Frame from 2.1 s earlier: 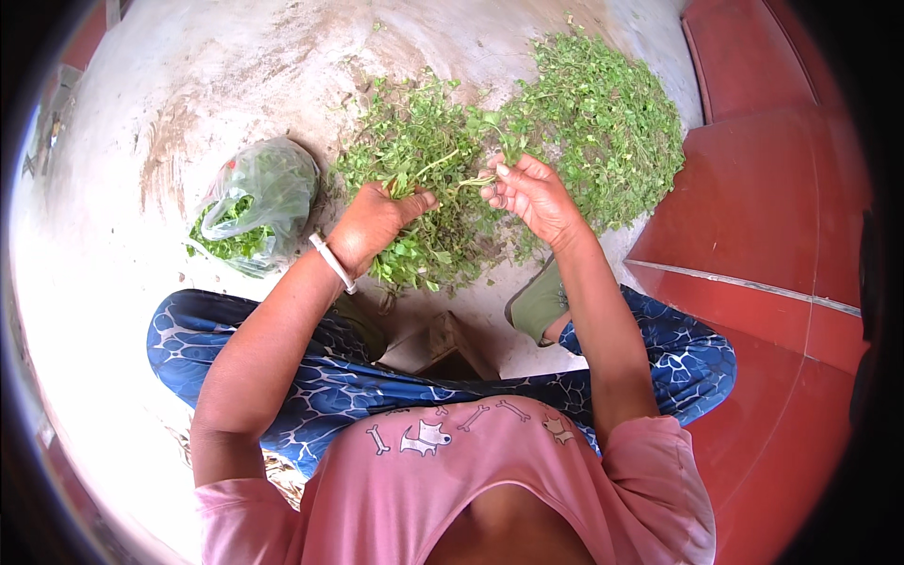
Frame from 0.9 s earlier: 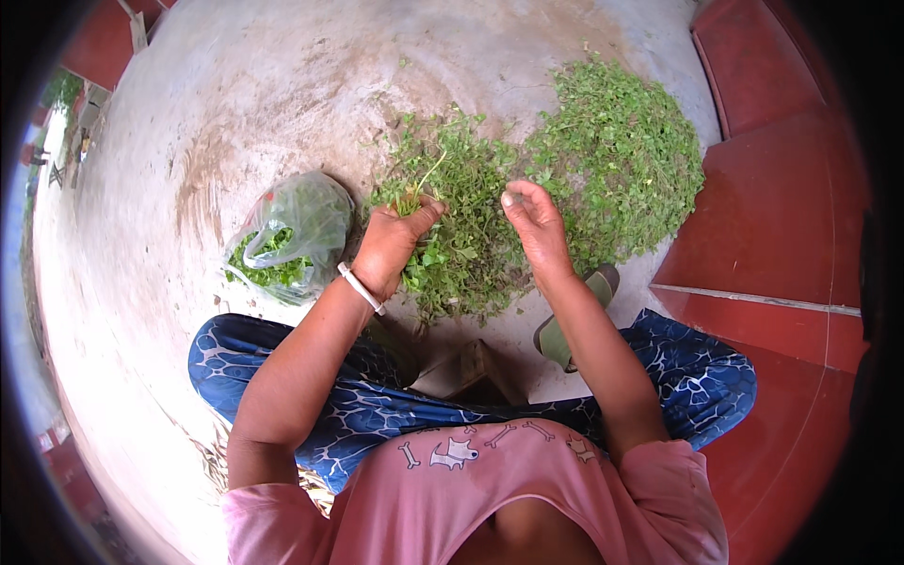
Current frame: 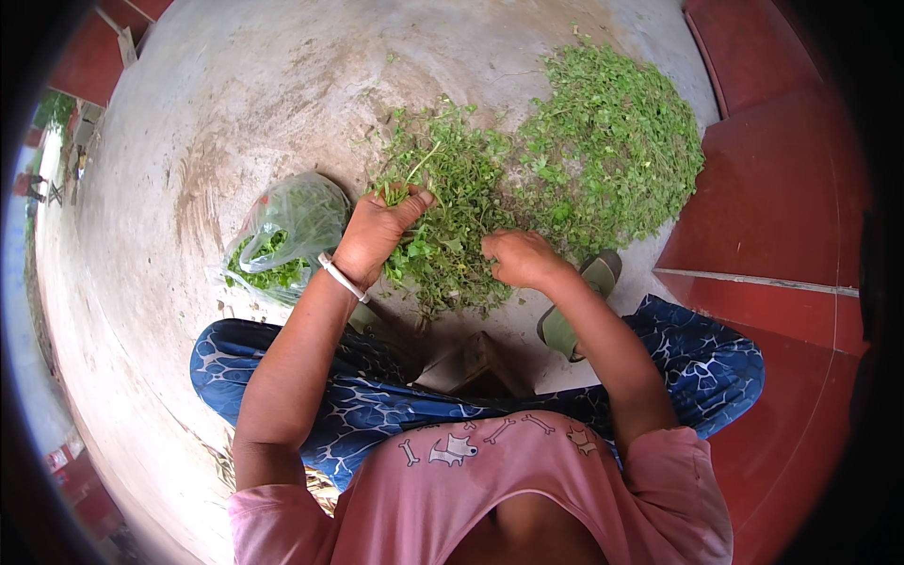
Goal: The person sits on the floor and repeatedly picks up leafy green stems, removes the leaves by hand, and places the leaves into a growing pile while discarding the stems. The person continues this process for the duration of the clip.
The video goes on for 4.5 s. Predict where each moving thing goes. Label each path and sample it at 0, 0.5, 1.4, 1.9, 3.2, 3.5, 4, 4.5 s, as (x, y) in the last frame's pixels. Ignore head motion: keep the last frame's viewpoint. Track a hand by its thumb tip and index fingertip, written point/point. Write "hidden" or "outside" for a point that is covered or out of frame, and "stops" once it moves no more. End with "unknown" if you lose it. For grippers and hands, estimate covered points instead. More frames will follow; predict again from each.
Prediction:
bunch of leafy green stems: (407, 229) (422, 250) (420, 241) (400, 225) (424, 247) (424, 245) (424, 247) (431, 256)
left hand: (429, 196)/(433, 199) (448, 228)/(451, 230) (425, 229)/(426, 223) (414, 208)/(419, 210) (438, 204)/(444, 206) (437, 204)/(445, 205) (446, 208)/(452, 210) (433, 244)/(429, 238)
right hand: (499, 267)/(492, 254) (467, 233)/(453, 213) (439, 226)/(441, 225) (542, 208)/(557, 184) (501, 187)/(491, 186) (496, 193)/(486, 193) (473, 196)/(469, 195) (445, 230)/(446, 231)

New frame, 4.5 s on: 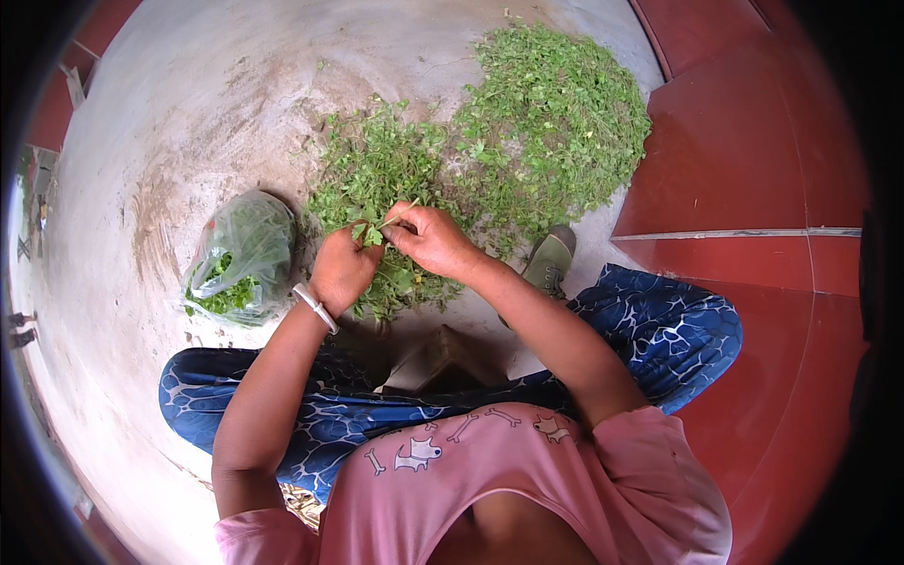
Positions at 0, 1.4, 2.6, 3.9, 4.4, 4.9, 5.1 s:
bunch of leafy green stems: (376, 257) (342, 239) (346, 233) (378, 256) (357, 224) (331, 213) (371, 243)
branched green sprig with yellowed leaves: hidden hidden hidden (438, 224) (417, 227) (417, 227) (409, 231)
left hand: (375, 245)/(371, 240) (350, 196)/(356, 208) (362, 198)/(364, 194) (402, 239)/(402, 229) (376, 219)/(369, 211) (342, 197)/(336, 185) (366, 243)/(388, 198)
right hand: (385, 230)/(387, 230) (516, 201)/(523, 194) (439, 156)/(434, 160) (446, 174)/(439, 193) (421, 217)/(413, 213) (416, 218)/(412, 215) (409, 224)/(404, 226)

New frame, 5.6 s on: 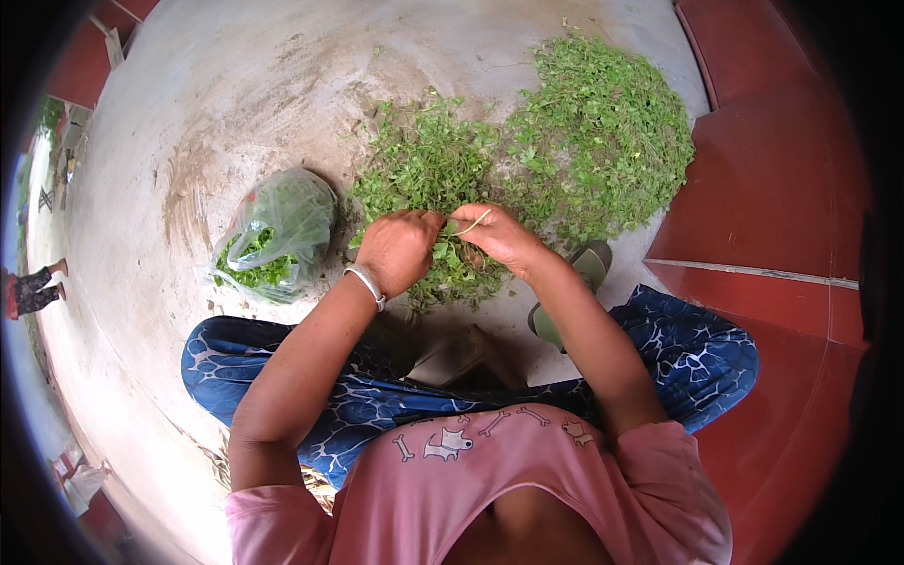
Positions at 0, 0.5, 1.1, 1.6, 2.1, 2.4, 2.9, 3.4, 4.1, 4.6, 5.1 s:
bunch of leafy green stems: (435, 249) (378, 213) (368, 199) (372, 212) (386, 224) (398, 223) (388, 227) (394, 229) (412, 241) (405, 236) (399, 228)
small green sprig: hidden hidden hidden hidden (522, 186) (508, 198) hidden hidden hidden hidden hidden
leafy green sprig: hidden hidden hidden hidden hidden hidden hidden hidden (471, 182) (440, 206) (431, 212)
left hand: (415, 249)/(435, 218) (388, 190)/(393, 187) (383, 182)/(385, 180) (383, 165)/(386, 176) (414, 192)/(408, 197) (423, 194)/(420, 196) (410, 197)/(407, 199) (415, 200)/(413, 201) (428, 206)/(429, 200) (420, 198)/(421, 196) (409, 186)/(416, 189)
right hand: (450, 223)/(446, 235) (435, 238)/(434, 234) (500, 217)/(504, 212) (546, 187)/(556, 203) (534, 178)/(531, 179) (510, 187)/(507, 190) (476, 199)/(492, 187) (485, 183)/(490, 188) (478, 192)/(480, 188) (435, 216)/(435, 199) (452, 197)/(441, 191)

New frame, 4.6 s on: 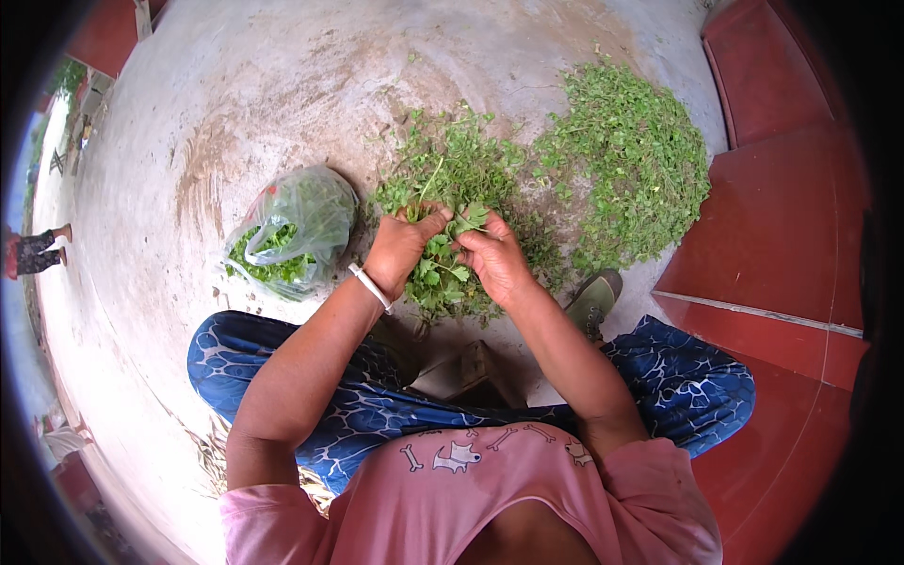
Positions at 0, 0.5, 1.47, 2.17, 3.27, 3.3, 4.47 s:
bunch of leafy green stems: (429, 249) (425, 240) (405, 234) (415, 243) (427, 245) (428, 247) (420, 257)
left hand: (448, 212)/(449, 209) (439, 199)/(446, 203) (425, 192)/(431, 194) (434, 206)/(439, 209) (449, 219)/(447, 221) (450, 220)/(448, 221) (443, 227)/(444, 234)
right hand: (460, 232)/(461, 214) (479, 214)/(467, 206) (533, 240)/(531, 234) (524, 220)/(523, 220) (545, 209)/(544, 211) (540, 210)/(539, 213) (523, 168)/(524, 163)

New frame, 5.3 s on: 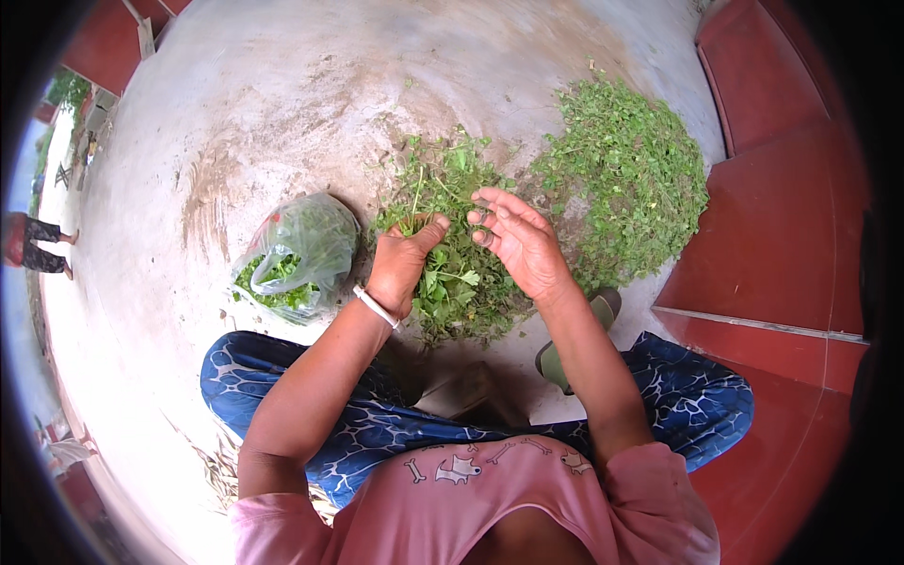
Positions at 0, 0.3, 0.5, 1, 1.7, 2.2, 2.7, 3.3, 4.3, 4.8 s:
bunch of leafy green stems: (428, 257) (415, 255) (416, 260) (431, 269) (417, 269) (420, 266) (417, 270) (417, 274) (430, 262) (426, 265)
left hand: (445, 220)/(447, 221) (425, 215)/(428, 215) (423, 225)/(425, 219) (446, 257)/(448, 253) (431, 238)/(433, 252) (434, 233)/(435, 245) (430, 237)/(431, 246) (430, 241)/(433, 248) (443, 234)/(445, 240) (440, 234)/(441, 238)
right hand: (505, 209)/(486, 193) (469, 237)/(450, 218) (462, 242)/(443, 225) (460, 238)/(452, 235) (601, 259)/(617, 255) (492, 271)/(499, 249) (552, 244)/(568, 241) (588, 222)/(600, 201) (576, 232)/(575, 227) (592, 261)/(593, 251)

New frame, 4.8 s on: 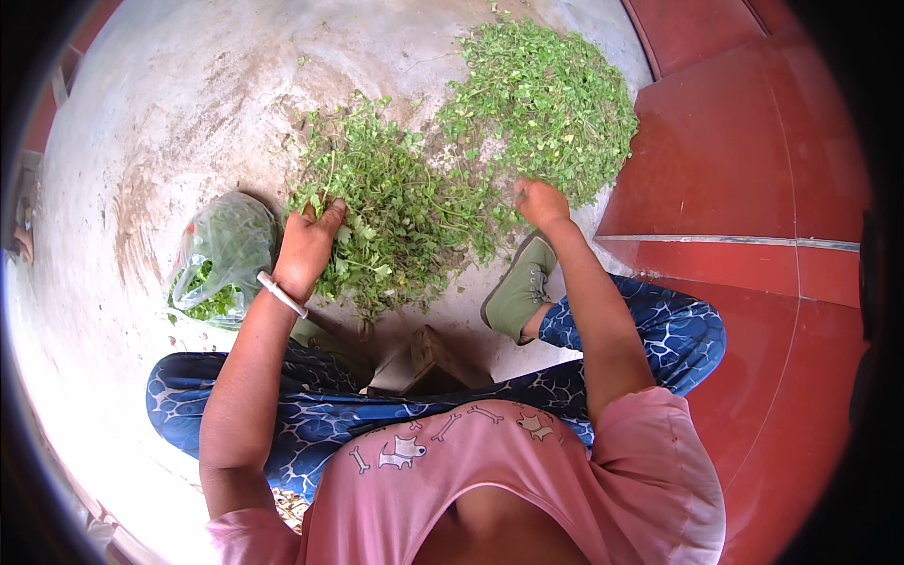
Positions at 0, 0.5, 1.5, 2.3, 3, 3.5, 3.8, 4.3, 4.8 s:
bunch of leafy green stems: (333, 240) (327, 248) (327, 252) (345, 247) (371, 253) (335, 243) (319, 234) (323, 241) (327, 242)
left hand: (341, 205)/(345, 209) (348, 213)/(348, 214) (340, 205)/(345, 229) (352, 207)/(358, 214) (365, 253)/(380, 215) (343, 233)/(336, 225) (329, 209)/(330, 212) (337, 210)/(339, 220) (341, 203)/(343, 203)
right hand: (520, 201)/(519, 191) (462, 209)/(460, 211) (464, 175)/(472, 177) (471, 154)/(470, 158) (395, 239)/(393, 240) (363, 265)/(361, 268) (456, 206)/(466, 207) (507, 220)/(511, 209) (490, 172)/(484, 173)

